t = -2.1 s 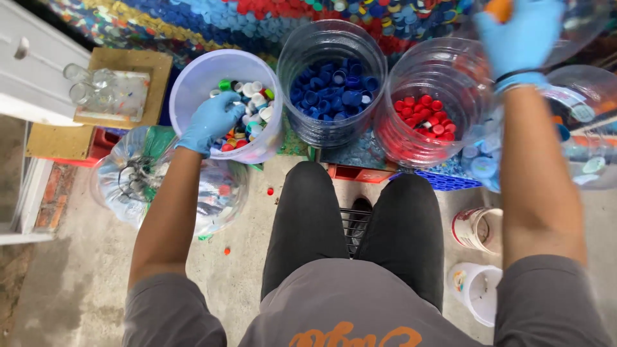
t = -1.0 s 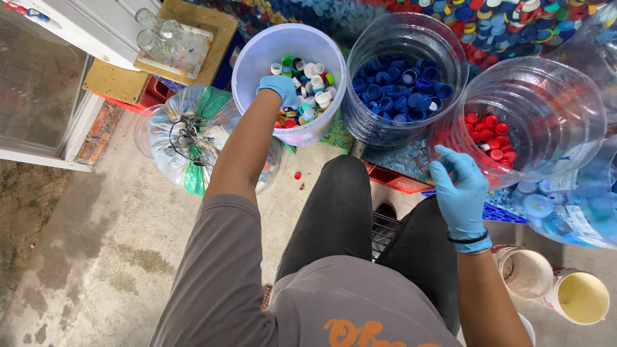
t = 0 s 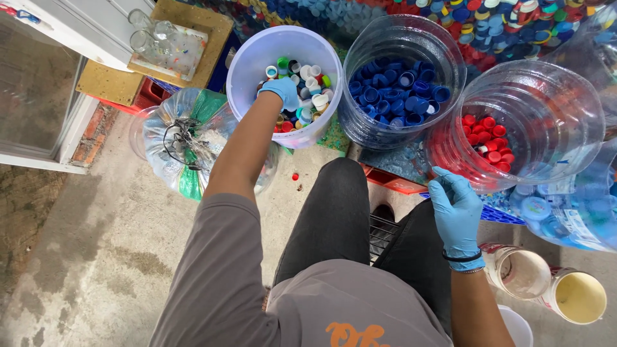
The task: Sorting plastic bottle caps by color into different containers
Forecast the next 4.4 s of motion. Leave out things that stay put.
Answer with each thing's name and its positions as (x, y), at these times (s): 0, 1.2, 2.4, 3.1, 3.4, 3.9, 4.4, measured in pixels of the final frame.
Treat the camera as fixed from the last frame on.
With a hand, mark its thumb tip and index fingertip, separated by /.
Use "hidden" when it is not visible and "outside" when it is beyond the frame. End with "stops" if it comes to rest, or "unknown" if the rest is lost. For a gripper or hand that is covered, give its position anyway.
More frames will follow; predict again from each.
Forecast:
dark blue bottle cap: hidden (302, 81) (411, 106) hidden hidden hidden hidden
turquoise bottle cap: hidden hidden hidden hidden hidden (342, 113) (433, 144)
left hand: (292, 100)/(288, 96) (305, 79)/(305, 83) (304, 100)/(309, 81) (322, 82)/(314, 77) (314, 84)/(307, 80) (345, 117)/(346, 88) (374, 139)/(387, 100)
right hand: (432, 181)/(437, 169) (389, 169)/(396, 152) (409, 124)/(418, 103) (408, 146)/(416, 127) (406, 147)/(414, 127) (356, 148)/(367, 121) (431, 151)/(438, 140)

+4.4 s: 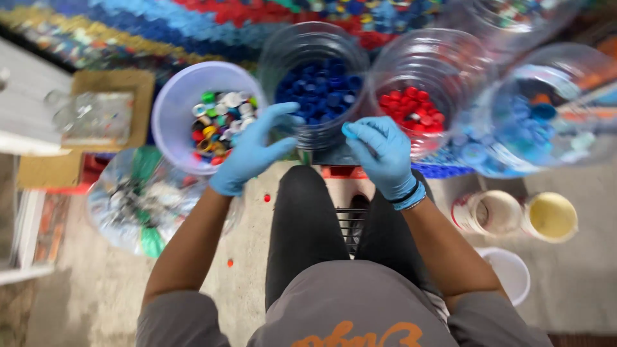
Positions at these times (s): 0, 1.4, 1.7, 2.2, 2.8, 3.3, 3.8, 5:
light blue bottle cap: hidden hidden hidden hidden (356, 132) (571, 111) hidden hidden
left hand: (298, 143)/(296, 105) (212, 110)/(215, 108) (216, 110)/(219, 107) (217, 101)/(209, 106) (351, 154)/(348, 131) (236, 128)/(228, 117) (215, 139)/(212, 128) (219, 109)/(219, 92)
right hand: (350, 137)/(351, 125) (447, 141)/(445, 127) (434, 146)/(434, 133) (392, 152)/(391, 138) (352, 136)/(351, 127) (568, 105)/(585, 100) (521, 122)/(523, 106) (426, 139)/(421, 126)

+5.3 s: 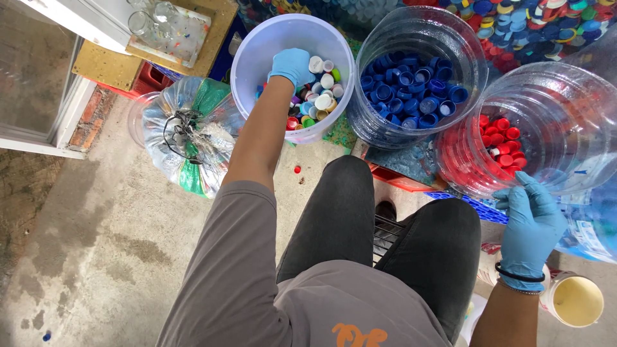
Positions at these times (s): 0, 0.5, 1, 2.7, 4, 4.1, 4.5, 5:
light blue bottle cap: hidden hidden hidden hidden (442, 172) (495, 176) hidden hidden
left hand: (309, 73)/(305, 69) (309, 78)/(311, 68) (333, 93)/(331, 79) (308, 116)/(299, 116) (434, 174)/(443, 165) (441, 176)/(458, 160) (362, 107)/(366, 96) (280, 84)/(281, 76)
right hand: (518, 188)/(518, 172) (516, 192)/(517, 176) (435, 179)/(445, 158) outside (436, 178)/(452, 173) (488, 180)/(504, 173) outside (616, 186)/(607, 190)

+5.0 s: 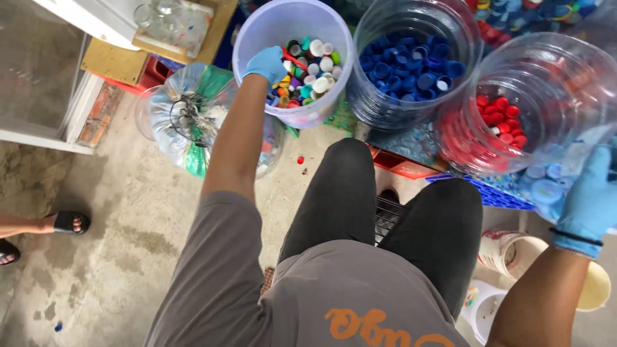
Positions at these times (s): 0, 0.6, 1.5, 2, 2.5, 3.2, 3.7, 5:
left hand: (279, 69)/(280, 61) (276, 78)/(274, 69) (275, 93)/(271, 78) (280, 97)/(274, 77) (350, 89)/(362, 44) (274, 83)/(276, 80) (277, 102)/(278, 92) (308, 79)/(322, 71)
right hand: (604, 149)/(596, 154) (463, 136)/(465, 125) (438, 142)/(438, 133) (439, 143)/(440, 133) (376, 129)/(388, 100) (430, 78)/(445, 50) (428, 127)/(433, 109) (341, 95)/(333, 71)

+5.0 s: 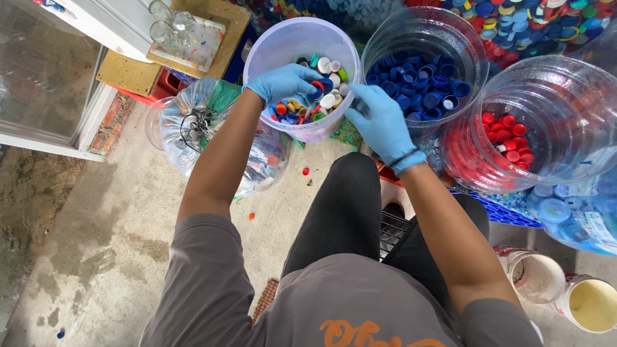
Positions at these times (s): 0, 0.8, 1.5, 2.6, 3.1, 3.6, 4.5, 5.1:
dark blue bottle cap: (326, 86) (362, 75) hidden hidden hidden hidden hidden hidden
red bottle cap: (317, 87) (322, 81) (352, 80) (395, 100) (560, 103) hidden hidden hidden
left hand: (317, 93)/(330, 85) (323, 88)/(335, 85) (360, 87)/(361, 80) (398, 99)/(399, 78) (362, 69)/(365, 58) (301, 117)/(292, 94) (317, 104)/(327, 87) (311, 92)/(311, 103)
right hand: (349, 109)/(342, 86) (352, 85)/(354, 70) (348, 103)/(361, 75) (389, 111)/(399, 84) (545, 107)/(572, 93) (554, 138)/(565, 120) (483, 159)/(488, 148) (401, 157)/(401, 144)

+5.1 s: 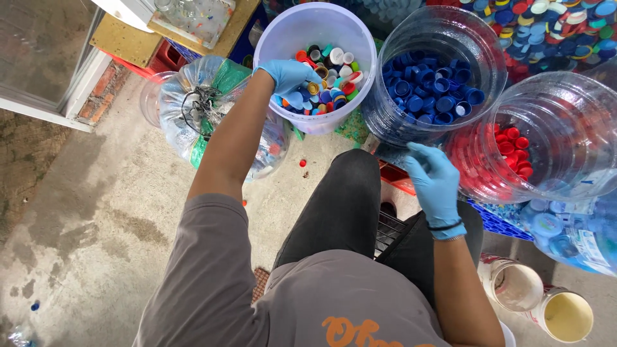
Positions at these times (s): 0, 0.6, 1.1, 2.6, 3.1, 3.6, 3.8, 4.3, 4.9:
light blue bottle cap: hidden hidden (319, 59) (436, 98) outside hidden hidden hidden hidden
left hand: (322, 82)/(321, 93) (326, 60)/(319, 72) (319, 37)/(326, 65) (430, 86)/(437, 73) (334, 81)/(321, 85) (323, 80)/(331, 93) (316, 96)/(325, 96) (314, 104)/(305, 107) (315, 114)/(313, 108)
right hand: (408, 158)/(409, 144) (318, 88)/(317, 70) (324, 87)/(311, 76) (422, 105)/(442, 86) outside outside outside (590, 209)/(605, 195) (530, 189)/(539, 178)

